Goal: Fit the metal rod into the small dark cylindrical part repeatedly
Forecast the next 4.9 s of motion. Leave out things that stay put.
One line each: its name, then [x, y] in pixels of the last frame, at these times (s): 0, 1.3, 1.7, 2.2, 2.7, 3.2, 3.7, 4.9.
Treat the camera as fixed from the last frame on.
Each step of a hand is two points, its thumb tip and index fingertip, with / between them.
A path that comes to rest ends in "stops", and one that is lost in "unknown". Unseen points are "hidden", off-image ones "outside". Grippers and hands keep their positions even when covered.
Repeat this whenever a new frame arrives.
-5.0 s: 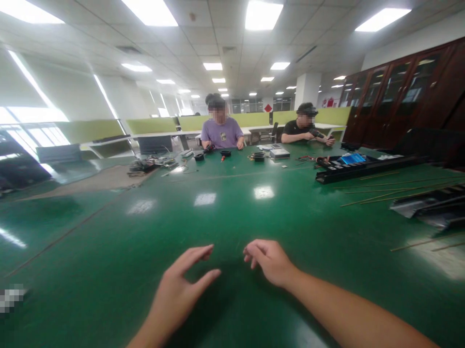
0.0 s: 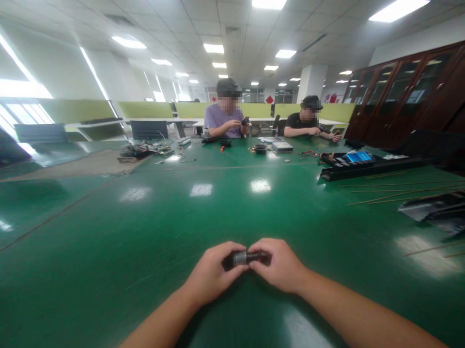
metal rod with grey cylindrical collar: [240, 258] [240, 258] [239, 257] [238, 256] [237, 255] [235, 252] stops
left hand: [245, 266]/[247, 256] [243, 266]/[246, 253] [242, 265]/[244, 252] [241, 264]/[244, 251] [240, 262]/[242, 248] [237, 261]/[240, 247] [237, 260]/[239, 246] [234, 258]/[236, 244]
right hand: [254, 264]/[248, 258] [253, 261]/[249, 260] [254, 261]/[250, 260] [253, 260]/[252, 259] [254, 258]/[252, 257] [254, 257]/[254, 256] stops

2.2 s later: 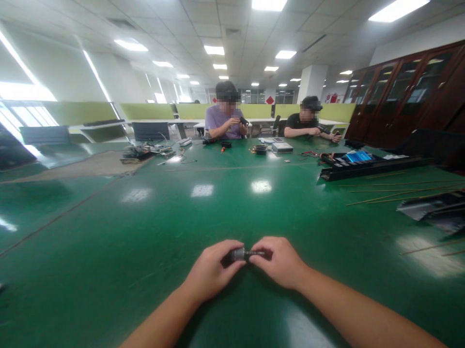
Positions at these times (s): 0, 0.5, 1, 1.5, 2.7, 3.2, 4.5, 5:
small dark cylindrical part: [256, 253] [256, 252] [256, 250] [257, 250] [258, 249] [259, 249] [261, 245] [256, 247]
left hand: [241, 262]/[244, 249] [240, 260]/[242, 247] [237, 259]/[240, 245] [237, 259]/[239, 244] stops
right hand: [252, 258]/[252, 258] [254, 256]/[252, 255] [254, 255]/[254, 254] [255, 254]/[254, 253] [257, 254]/[257, 253] [258, 253]/[257, 253] [254, 248]/[254, 248] [251, 254]/[251, 253]

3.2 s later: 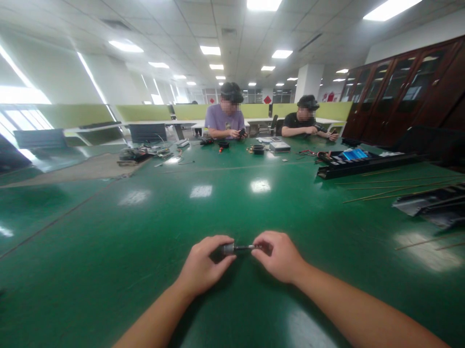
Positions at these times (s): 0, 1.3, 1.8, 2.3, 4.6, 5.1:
right hand: [255, 252]/[255, 251] [252, 247]/[252, 247] [248, 252]/[248, 252] [245, 260]/[242, 254] [246, 263]/[238, 246] [251, 265]/[243, 245]

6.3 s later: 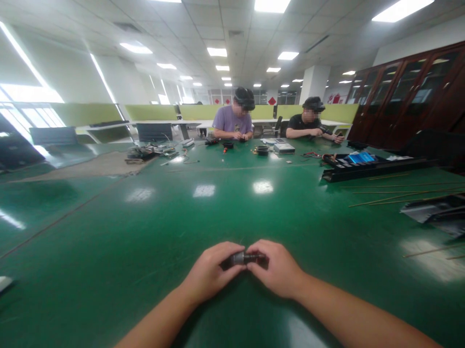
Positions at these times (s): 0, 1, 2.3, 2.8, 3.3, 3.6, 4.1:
left hand: [244, 267]/[246, 254] [242, 265]/[245, 253] [241, 265]/[244, 252] [238, 265]/[242, 252] [237, 264]/[241, 251] [236, 263]/[240, 251] [233, 262]/[238, 249]

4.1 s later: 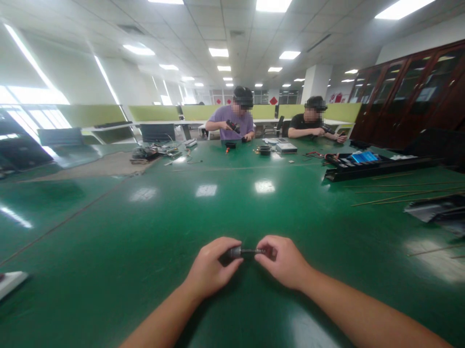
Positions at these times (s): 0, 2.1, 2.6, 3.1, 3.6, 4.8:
metal rod with grey cylindrical collar: [236, 252] [142, 242] hidden hidden hidden hidden
left hand: [238, 259]/[242, 246] [161, 234]/[163, 231] unknown
right hand: [259, 257]/[259, 256] [257, 257]/[255, 255] [255, 259]/[252, 257] [255, 261]/[253, 256] [258, 258]/[252, 258] [257, 263]/[247, 244]

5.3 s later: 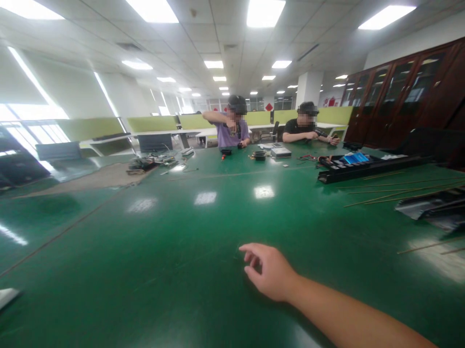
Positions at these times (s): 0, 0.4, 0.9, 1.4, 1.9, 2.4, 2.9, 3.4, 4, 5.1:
metal rod with grey cylindrical collar: hidden hidden [234, 248] [235, 261] [236, 261] [237, 263] [236, 263] [236, 263] [234, 263] [232, 260]
small dark cylindrical part: hidden hidden [245, 245] [250, 260] [251, 259] [252, 261] [252, 261] [252, 261] [251, 260] [252, 257]
right hand: [249, 270]/[238, 252] [249, 270]/[238, 252] [252, 263]/[245, 245] [253, 268]/[244, 253] [250, 266]/[244, 259] [248, 267]/[243, 265] [248, 266]/[244, 265] [249, 266]/[244, 265] [249, 267]/[246, 264] [249, 262]/[247, 262]

